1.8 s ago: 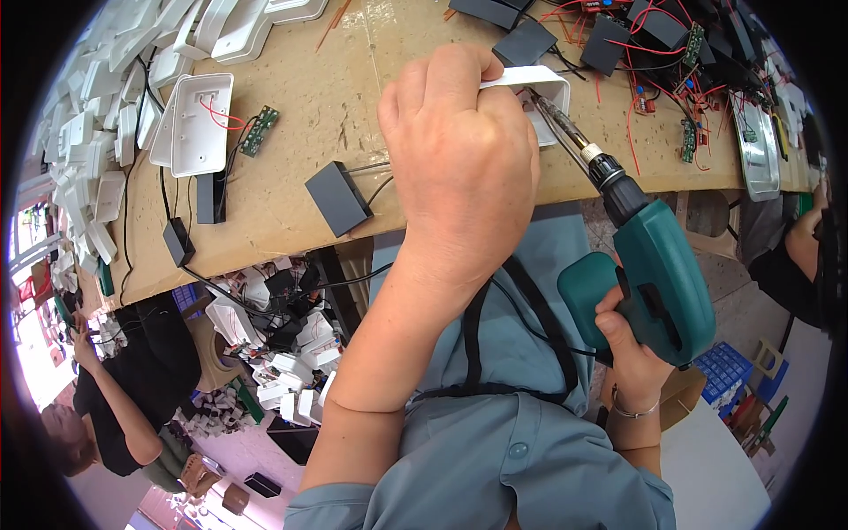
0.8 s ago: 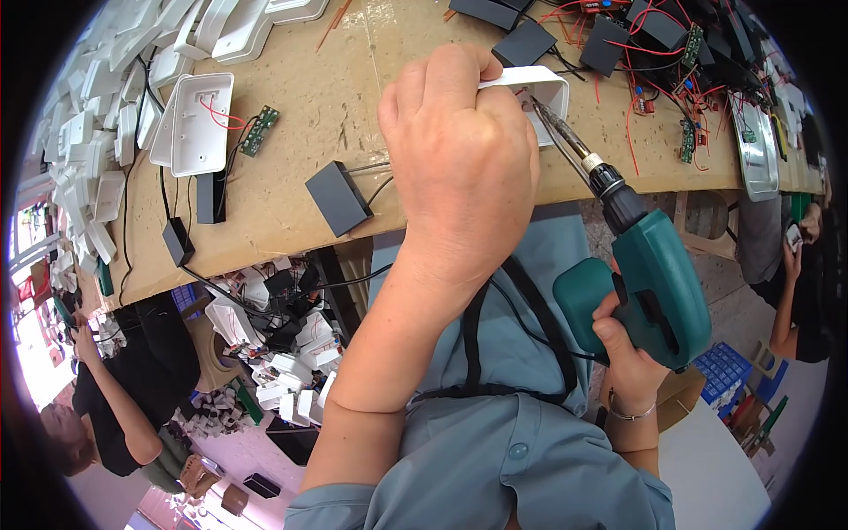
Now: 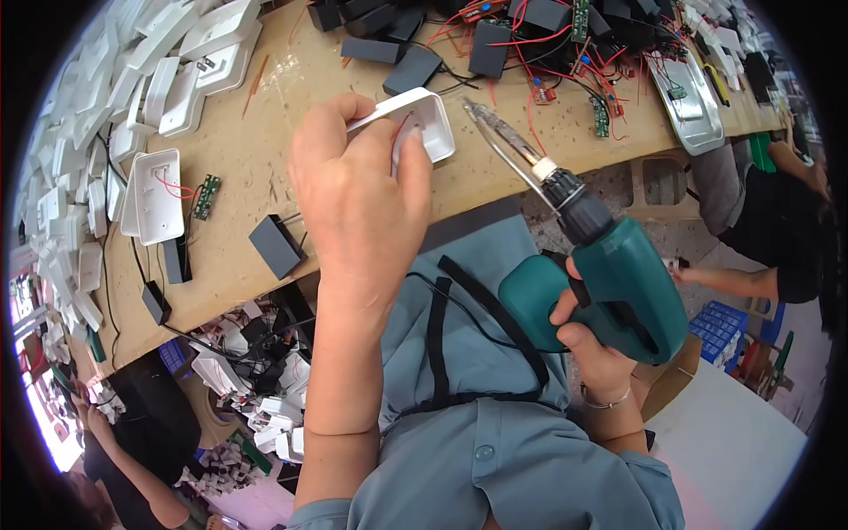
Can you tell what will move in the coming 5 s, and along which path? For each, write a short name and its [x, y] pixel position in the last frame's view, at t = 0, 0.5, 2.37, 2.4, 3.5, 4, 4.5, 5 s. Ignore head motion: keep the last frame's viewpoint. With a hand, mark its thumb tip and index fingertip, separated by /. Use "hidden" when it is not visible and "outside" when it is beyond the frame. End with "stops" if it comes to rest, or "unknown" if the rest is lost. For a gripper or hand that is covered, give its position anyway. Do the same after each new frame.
teal soldering gun: [613, 272] [652, 260] [643, 252] [644, 252] [632, 262] [637, 244] [653, 240] [655, 239]
pair of white cases with wired boards and batteries: [155, 197] [155, 197] [155, 197] [155, 197] [237, 375] [222, 385] stops
white plastic case: hidden hidden hidden hidden hidden hidden [169, 78] [241, 127]
left hand: [405, 140]/[394, 133] [407, 181]/[372, 107] [166, 308]/[137, 309] [160, 279]/[127, 280] [262, 373]/[236, 373] [216, 377]/[191, 378] [179, 75]/[157, 67] [219, 139]/[200, 120]
right hand: [553, 335]/[582, 264] [595, 305]/[634, 239] [604, 287]/[631, 216] [605, 288]/[631, 216] [598, 290]/[618, 214] [596, 287]/[617, 203] [606, 295]/[629, 210] [610, 292]/[638, 207]

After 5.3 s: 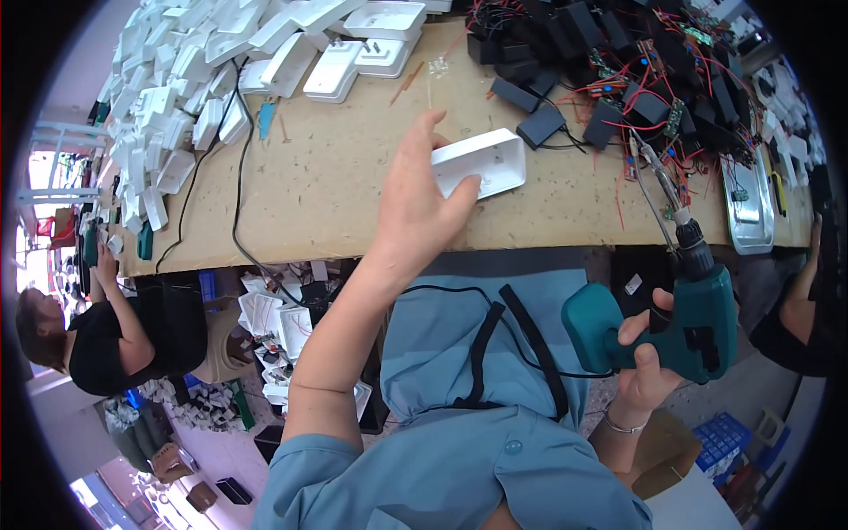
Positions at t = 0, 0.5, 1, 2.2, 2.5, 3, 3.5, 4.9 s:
teal soldering gun: [692, 315] [713, 324] [736, 338] [708, 236] [699, 213] [698, 206] stops
black battery with circuit board and red wires: hidden hidden hidden [370, 202] [367, 190] [370, 186] [354, 197] [330, 213]
left hand: [465, 178]/[441, 124] [534, 109]/[531, 82] [659, 116]/[674, 102] [393, 250]/[374, 209] [398, 222]/[371, 204] [389, 218]/[375, 226] [345, 213]/[338, 204] [281, 217]/[283, 194]
right hand: [644, 347]/[682, 288] [665, 355]/[692, 303] [688, 358]/[720, 318] [659, 233]/[700, 197] [659, 215]/[696, 183] [639, 307]/[682, 275] [431, 260]/[416, 230] [352, 232]/[341, 226]

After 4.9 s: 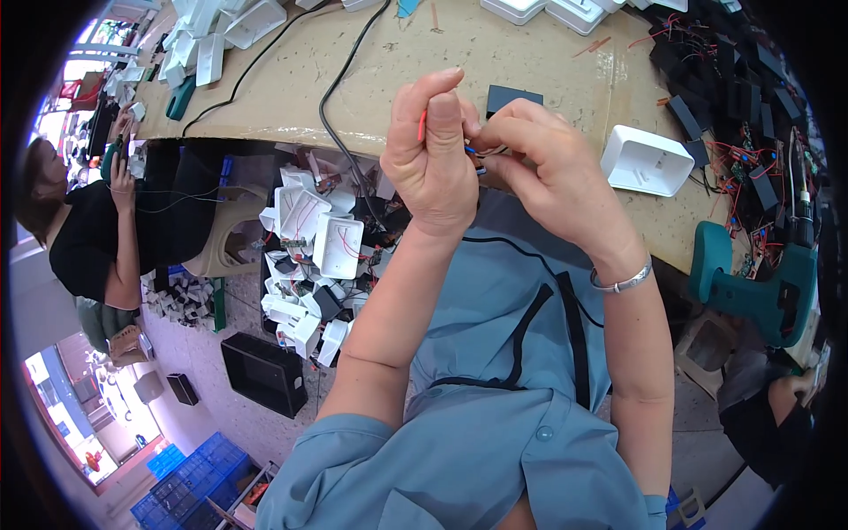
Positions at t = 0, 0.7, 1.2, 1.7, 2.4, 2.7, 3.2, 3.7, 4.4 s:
black battery with circuit board and red wires: [497, 126] [560, 119] [530, 114] [544, 136] [552, 142] [547, 143] [549, 141] [533, 129] [532, 130]
left hand: [444, 101]/[457, 76] [565, 120]/[570, 108] [585, 168]/[584, 162] [619, 197]/[624, 193] [624, 215]/[630, 204] [622, 220]/[626, 209] [623, 217]/[630, 206] [624, 173]/[622, 162] [612, 167]/[616, 164]
right hand: [498, 158]/[490, 146] [583, 138]/[588, 130] [665, 203]/[695, 168] [659, 221]/[683, 196] [642, 224]/[658, 217] [652, 228]/[661, 222] [658, 203]/[680, 171] [690, 330]/[719, 311] [731, 293]/[760, 284]

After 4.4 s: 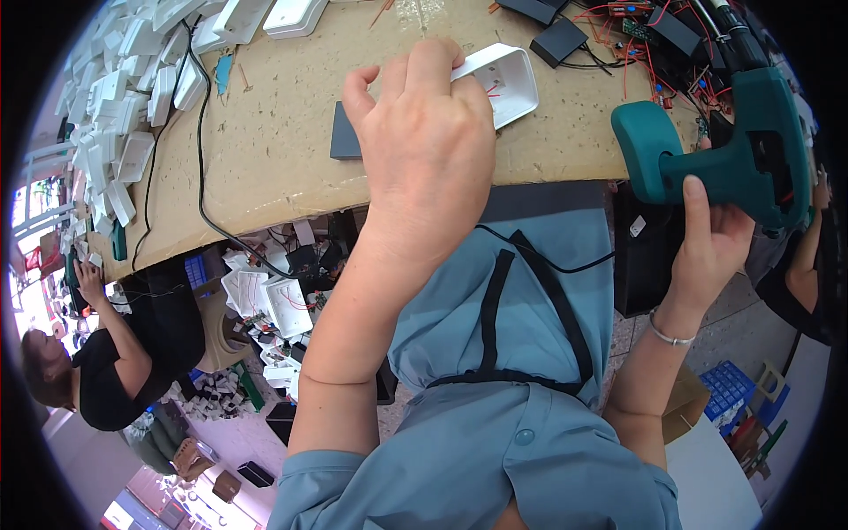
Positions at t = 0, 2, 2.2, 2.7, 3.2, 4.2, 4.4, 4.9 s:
teal soldering gun: [755, 146] [645, 198] [647, 201] [648, 199] [654, 203] [740, 225] [738, 226] [735, 205]
white plastic case: [493, 87] [498, 86] [498, 85] [498, 86] [497, 86] [491, 87] [488, 90] [472, 98]
black battery with circuit board and red wires: [347, 132] [350, 130] [350, 130] [351, 131] [349, 131] [345, 129] [346, 122] [366, 129]
left hand: [460, 112]/[461, 106] [472, 105]/[466, 98] [473, 104]/[465, 97] [473, 109]/[466, 103] [473, 103]/[465, 97] [472, 123]/[469, 108] [472, 134]/[475, 113] [466, 194]/[483, 163]
right hand: [696, 176]/[729, 148] [616, 273]/[633, 234] [616, 279]/[642, 218] [614, 277]/[636, 220] [618, 278]/[639, 221] [682, 288]/[716, 214] [684, 285]/[716, 210] [683, 270]/[706, 187]

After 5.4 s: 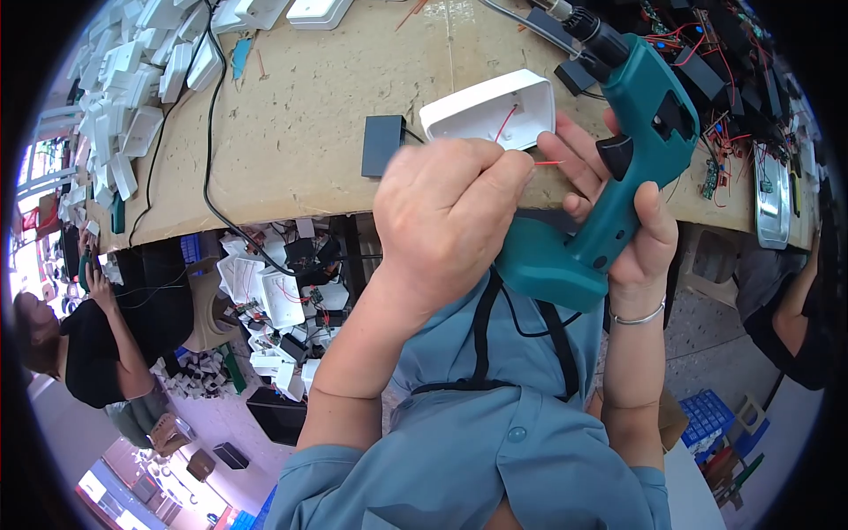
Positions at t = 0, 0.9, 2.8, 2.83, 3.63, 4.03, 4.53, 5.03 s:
teal soldering gun: [639, 139] [705, 222] [670, 268] [669, 265] [665, 250] stops
white plastic case: [489, 113] [506, 105] [524, 105] stops
black battery with circuit board and red wires: [386, 146] [361, 146] [372, 147] stops
left hand: [508, 181]/[516, 163] [495, 117]/[492, 109] [502, 109]/[501, 109] stops
right hand: [654, 183]/[600, 102] [661, 291]/[664, 193] [616, 318]/[651, 254] [615, 315]/[650, 251] [615, 294]/[633, 263] [611, 304]/[644, 248] stops

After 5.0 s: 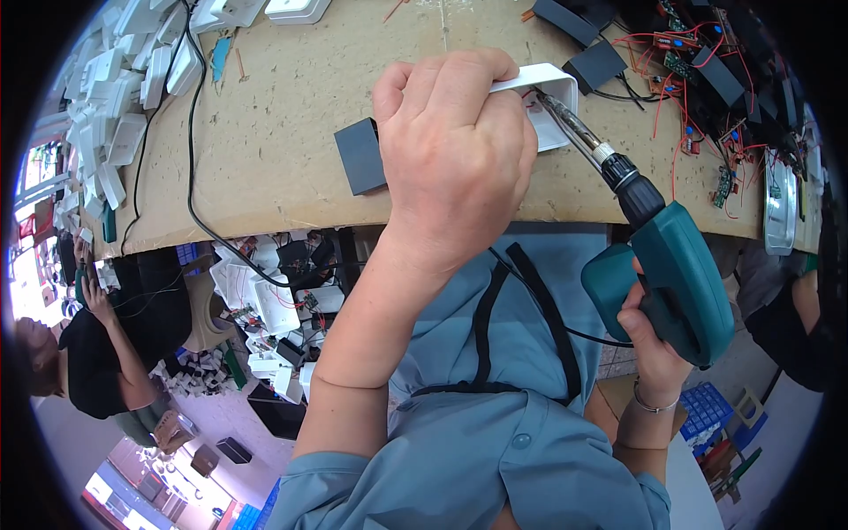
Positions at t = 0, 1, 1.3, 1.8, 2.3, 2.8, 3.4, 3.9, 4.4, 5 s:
teal soldering gun: [672, 269] [683, 286] [692, 293] [703, 294] [709, 299] [689, 289] [716, 300] [717, 312] [730, 327] [740, 323]
white plastic case: [533, 106] [531, 106] [523, 100] [373, 74] [237, 69] stops
black battery with circuit board and red wires: [360, 156] [362, 157] [354, 155] [259, 159] [210, 137] stops
white plastic case: hidden hidden hidden hidden hidden [151, 90] [322, 54] [562, 144] [552, 146] [552, 146]
brown circuit board with red wires: hidden hidden hidden hidden hidden hidden hidden [678, 43] [664, 40] outside
left hand: [508, 108]/[503, 113] [507, 113]/[502, 111] [500, 103]/[501, 93] [372, 84]/[371, 74] [164, 68]/[158, 54] [155, 100]/[145, 70] [294, 139]/[229, 85] [527, 176]/[561, 116] [624, 41]/[623, 26] unknown
right hand: [613, 315]/[656, 261] [618, 333]/[651, 283] [625, 338]/[673, 266] [650, 330]/[697, 268] [654, 331]/[706, 274] [633, 336]/[675, 276] [662, 336]/[712, 278] [664, 343]/[717, 286] [685, 356]/[724, 300] [701, 349]/[731, 297]

